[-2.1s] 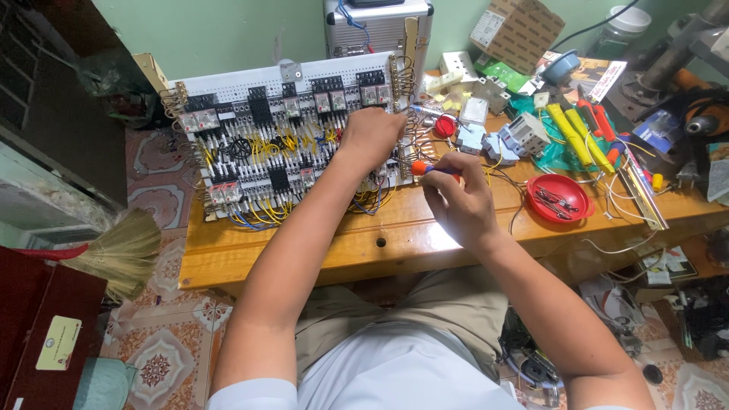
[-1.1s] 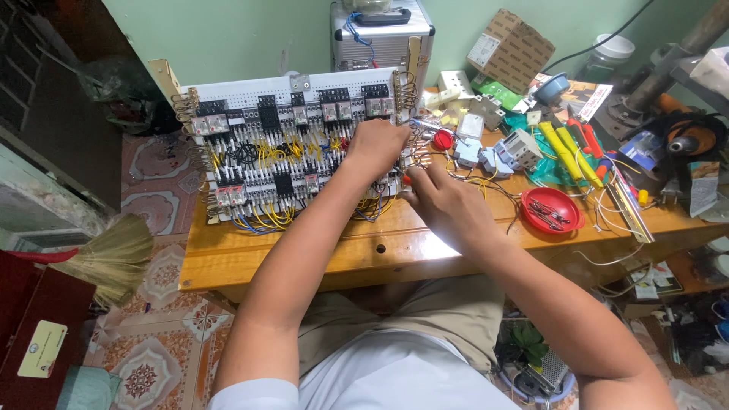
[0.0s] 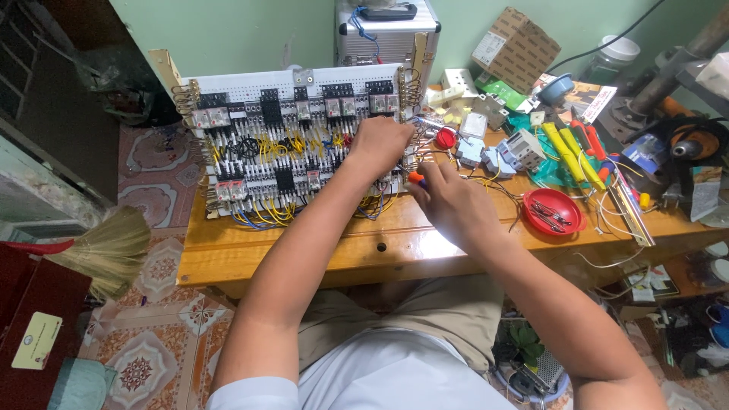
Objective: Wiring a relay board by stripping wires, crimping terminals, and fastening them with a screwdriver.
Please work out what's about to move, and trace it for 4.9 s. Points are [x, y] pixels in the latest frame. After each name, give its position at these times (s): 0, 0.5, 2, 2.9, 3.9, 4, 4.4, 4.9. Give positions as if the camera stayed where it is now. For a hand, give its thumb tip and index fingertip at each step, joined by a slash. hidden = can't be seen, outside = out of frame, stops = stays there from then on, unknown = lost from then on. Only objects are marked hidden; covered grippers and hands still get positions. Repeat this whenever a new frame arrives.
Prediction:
orange and blue screwdriver: [418, 179] [416, 179] [453, 198] [443, 223] stops
right hand: [415, 189]/[423, 173] [418, 193]/[413, 174] [452, 196]/[458, 194] [448, 224]/[448, 220] stops

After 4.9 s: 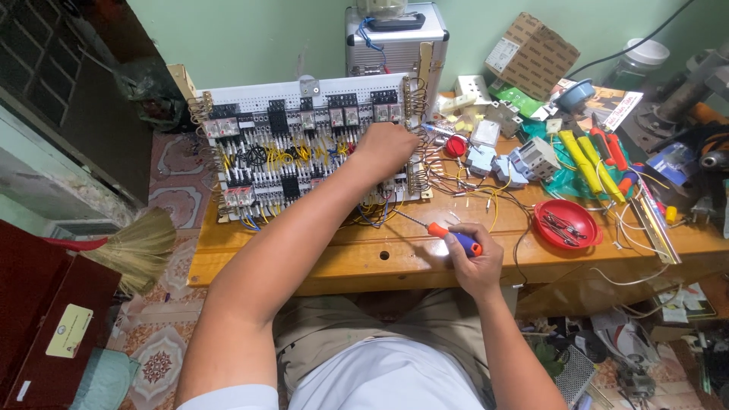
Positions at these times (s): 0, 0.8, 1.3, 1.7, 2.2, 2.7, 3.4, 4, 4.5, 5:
orange and blue screwdriver: [444, 233] [444, 234] [445, 234] [445, 233] [466, 217] [449, 181] [440, 177] stops
left hand: [398, 145]/[399, 155] [401, 145]/[399, 158] [399, 148]/[398, 155] [389, 150]/[401, 147] [169, 194]/[172, 178] [192, 210]/[196, 190] [179, 215]/[192, 196] [214, 212]/[201, 200] [210, 217]/[200, 205] [209, 216]/[199, 205]
right hand: [449, 236]/[451, 230] [448, 236]/[451, 231] [448, 235]/[452, 231] [448, 235]/[451, 231] [478, 222]/[471, 214] [432, 192]/[436, 186] [427, 177]/[428, 164] [424, 178]/[426, 160] [426, 175]/[431, 161] [425, 173]/[429, 167]

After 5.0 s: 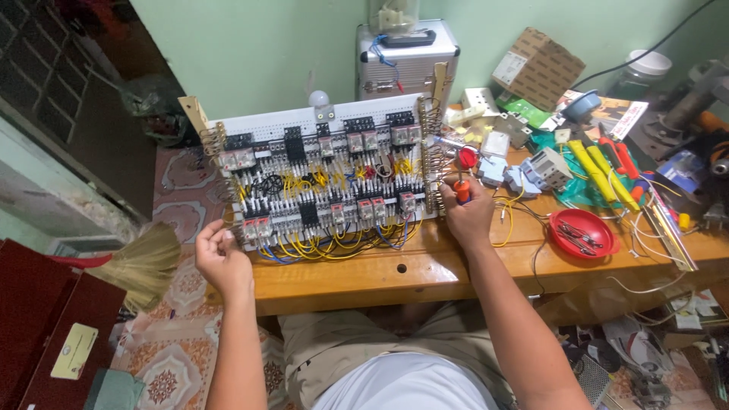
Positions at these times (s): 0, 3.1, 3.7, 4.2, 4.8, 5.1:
orange and blue screwdriver: [461, 189] hidden hidden outside [549, 349] [532, 352]

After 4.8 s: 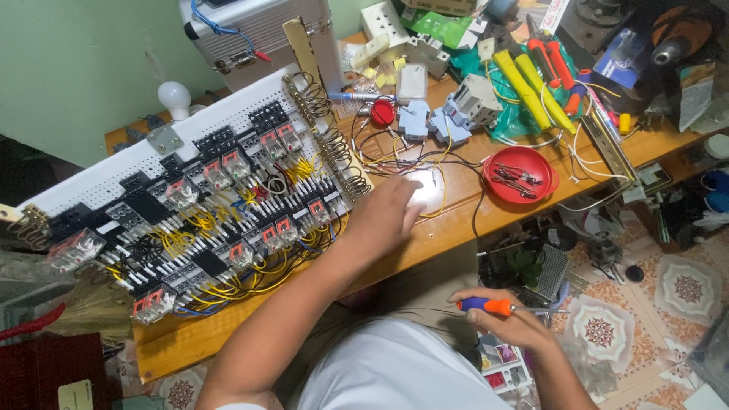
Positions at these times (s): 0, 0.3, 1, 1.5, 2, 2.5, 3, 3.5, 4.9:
orange and blue screwdriver: [496, 306] [480, 315] [492, 279] [432, 274] [432, 275] [423, 289] [398, 320] [398, 320] [414, 282]
short yellow wire with terminals: [441, 208] [443, 203] [380, 204] [339, 247] [339, 247] [343, 277] [341, 290] [333, 295] [218, 35]
left hand: [419, 208]/[416, 191] [411, 160]/[420, 166] [381, 230]/[379, 228] [318, 311]/[316, 309] [320, 308]/[321, 305] [324, 320]/[309, 298] [353, 330]/[355, 311] [346, 313]/[352, 313] [251, 70]/[255, 81]
right hand: [466, 316]/[451, 302] [450, 322]/[439, 309] [456, 273]/[440, 263] [401, 279]/[390, 276] [403, 274]/[395, 284] [390, 289]/[381, 295] [361, 327]/[371, 339] [362, 329]/[367, 336] [387, 293]/[384, 290]

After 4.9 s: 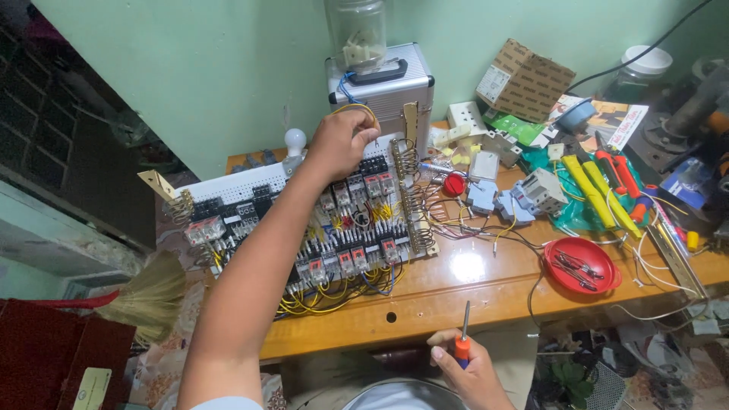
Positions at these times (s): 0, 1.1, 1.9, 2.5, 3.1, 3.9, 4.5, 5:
orange and blue screwdriver: [462, 346] [405, 180] [395, 177] stops
right hand: [434, 350]/[431, 346] [403, 190]/[405, 189] [385, 183]/[362, 172] [401, 189]/[385, 175] [396, 193]/[382, 183] [394, 191]/[379, 184] [391, 192]/[379, 181] [387, 198]/[383, 186]

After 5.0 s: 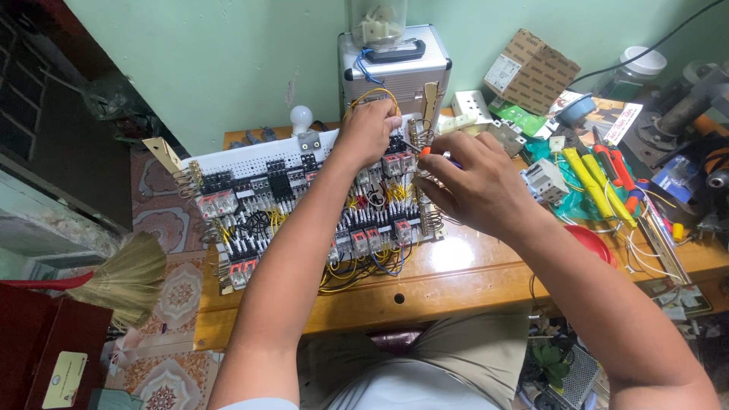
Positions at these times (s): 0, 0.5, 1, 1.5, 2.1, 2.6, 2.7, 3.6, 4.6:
right hand: [419, 177]/[418, 163] [417, 180]/[419, 168] [432, 164]/[419, 155] [431, 160]/[422, 146] [428, 167]/[426, 154] [431, 161]/[417, 151] [431, 158]/[414, 146] [430, 165]/[429, 147] [431, 163]/[433, 142]

